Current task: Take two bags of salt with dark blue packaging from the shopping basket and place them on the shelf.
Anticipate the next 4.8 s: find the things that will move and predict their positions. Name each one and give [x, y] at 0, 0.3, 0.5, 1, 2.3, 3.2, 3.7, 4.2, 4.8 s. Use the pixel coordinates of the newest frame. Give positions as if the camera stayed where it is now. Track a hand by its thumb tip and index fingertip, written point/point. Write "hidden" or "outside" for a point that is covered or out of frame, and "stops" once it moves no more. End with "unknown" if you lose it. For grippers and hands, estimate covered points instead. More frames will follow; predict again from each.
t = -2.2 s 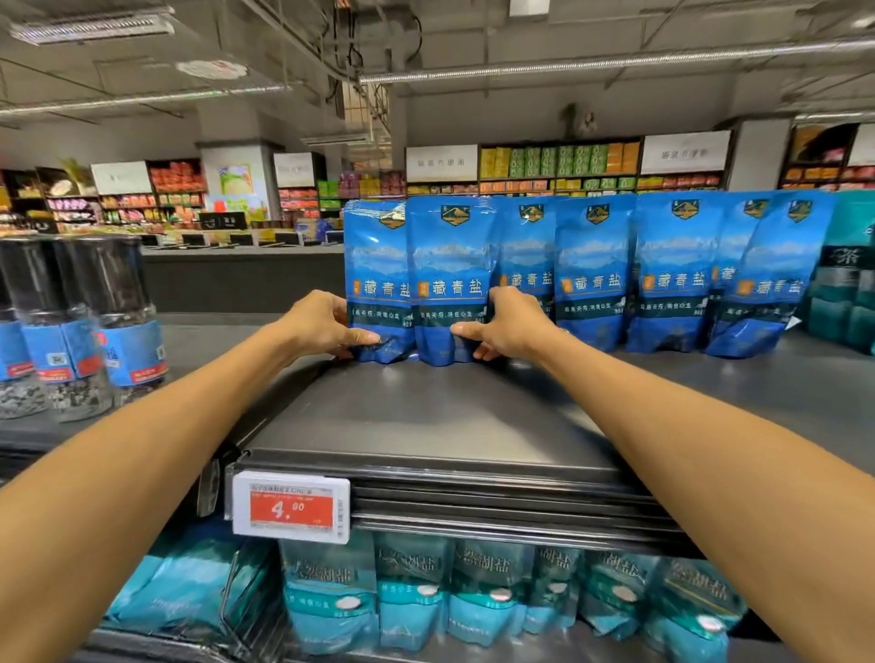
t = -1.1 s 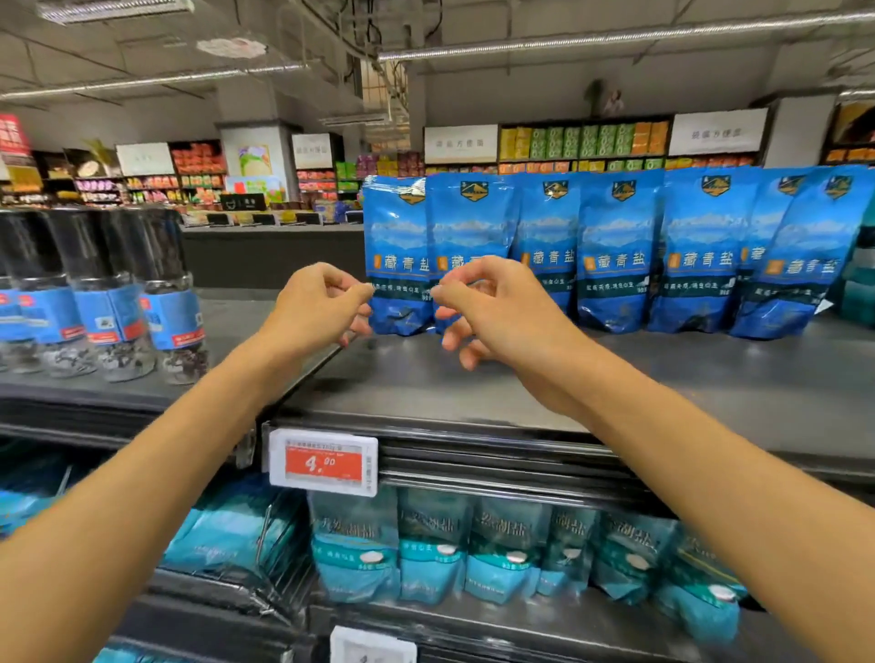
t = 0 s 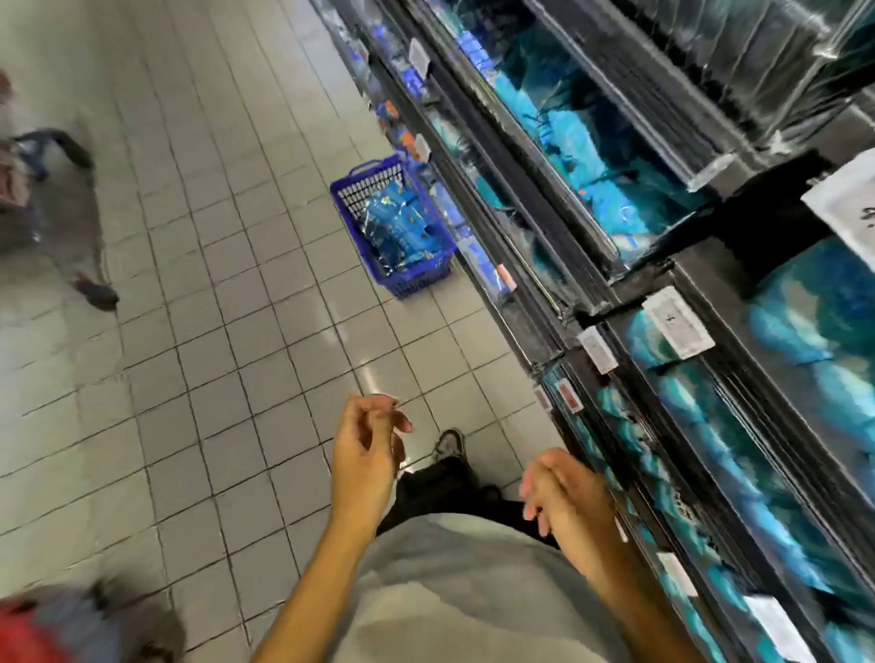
dark blue salt bag: hidden hidden hidden hidden [405, 238] [410, 234] [407, 232] [401, 231] [349, 196]
dark blue salt bag: hidden hidden hidden hidden [416, 258] [420, 261] [406, 247] [414, 252] [384, 209]
left hand: [379, 402]/[395, 407] [310, 420]/[323, 416] [272, 380]/[280, 373] [267, 196]/[283, 195] [386, 244]/[380, 253] [402, 244]/[393, 254] [398, 252]/[393, 256] [404, 236]/[400, 251] [357, 211]/[360, 210]
right hand: [530, 467]/[525, 488] [467, 387]/[462, 401] [402, 304]/[403, 318] [398, 205]/[388, 212] [411, 257]/[420, 267] [428, 263]/[428, 263] [402, 234]/[412, 234] [413, 247]/[411, 255] [382, 197]/[382, 211]

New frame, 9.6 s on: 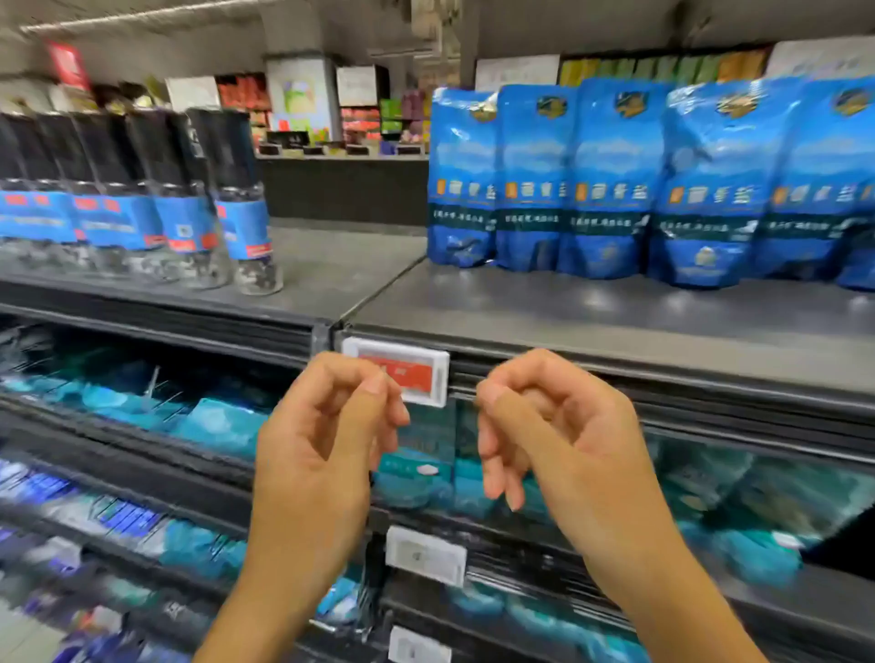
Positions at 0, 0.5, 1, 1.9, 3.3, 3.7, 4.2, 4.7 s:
left hand: [381, 380]/[396, 410] outside outside outside outside outside outside outside
right hand: [479, 391]/[483, 415] outside outside outside outside outside outside outside

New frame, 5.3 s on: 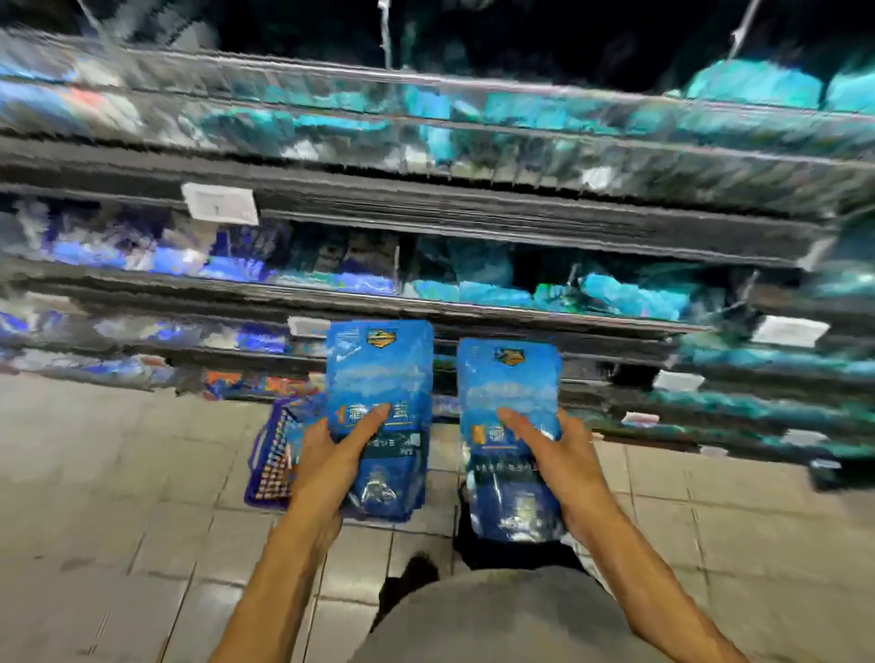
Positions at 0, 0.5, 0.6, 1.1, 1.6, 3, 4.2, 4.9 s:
dark blue salt bag: [379, 414] outside outside outside hidden outside hidden hidden
dark blue salt bag: [510, 437] outside outside outside hidden outside hidden hidden
left hand: [389, 412]/[379, 405] outside/[811, 464] outside outside unknown
right hand: [502, 413]/[505, 404] outside outside outside unknown

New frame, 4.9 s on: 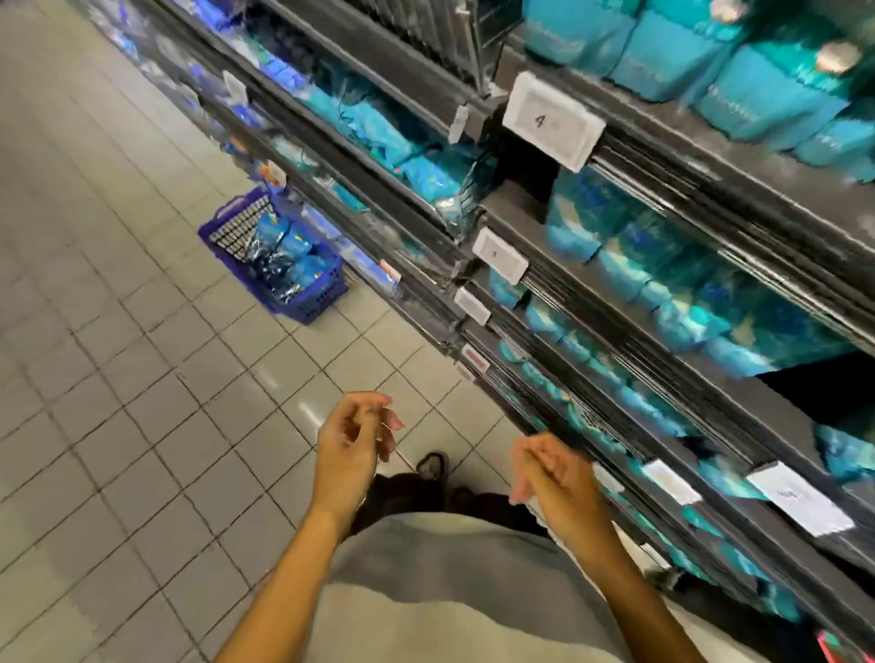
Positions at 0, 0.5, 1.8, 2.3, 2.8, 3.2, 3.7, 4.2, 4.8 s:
dark blue salt bag: hidden hidden [298, 273] [298, 273] [304, 279] [288, 276] [195, 230] [7, 89] outside
dark blue salt bag: hidden hidden [311, 285] [311, 285] [310, 286] [294, 276] [217, 212] [114, 69] [150, 4]
left hand: [371, 407]/[391, 408] [239, 507]/[249, 487] [118, 185]/[131, 184] [253, 266]/[255, 267] [294, 290]/[283, 285] [284, 283]/[285, 284] [191, 230]/[195, 231] [19, 96]/[21, 95] outside
right hand: [517, 454]/[511, 467] [316, 388]/[317, 399] [219, 190]/[207, 186] [285, 278]/[290, 284] [298, 301]/[321, 298] [293, 278]/[305, 277] [219, 212]/[231, 220] [115, 59]/[131, 81] outside

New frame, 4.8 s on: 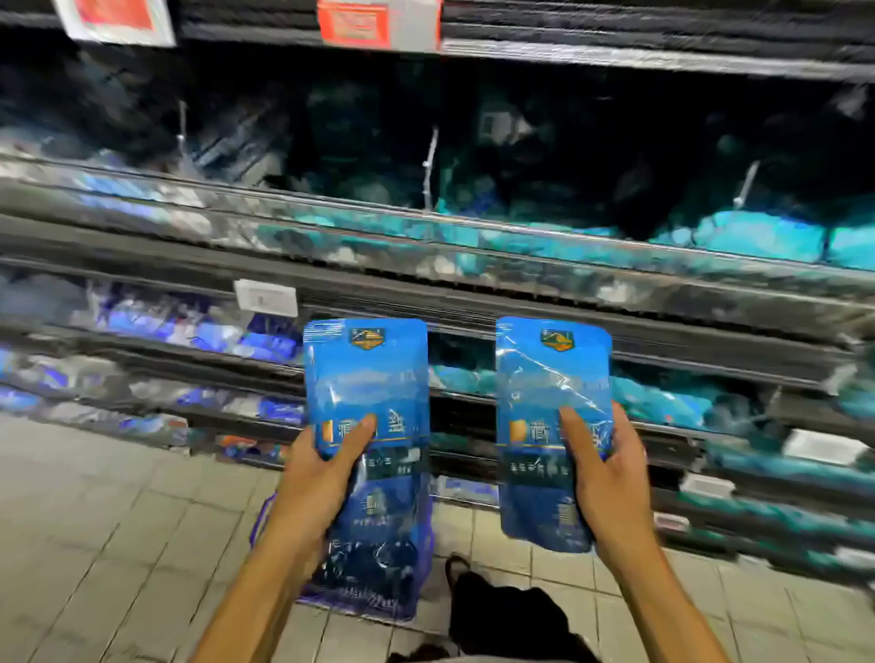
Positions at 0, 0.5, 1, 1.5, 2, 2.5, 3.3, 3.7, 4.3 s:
dark blue salt bag: [369, 427] [841, 507] outside outside outside outside outside outside outside
dark blue salt bag: [552, 431] outside outside outside outside outside outside outside outside
left hand: [372, 420]/[363, 407] outside/[863, 498] outside unknown
right hand: [563, 411]/[560, 398] outside outside unknown

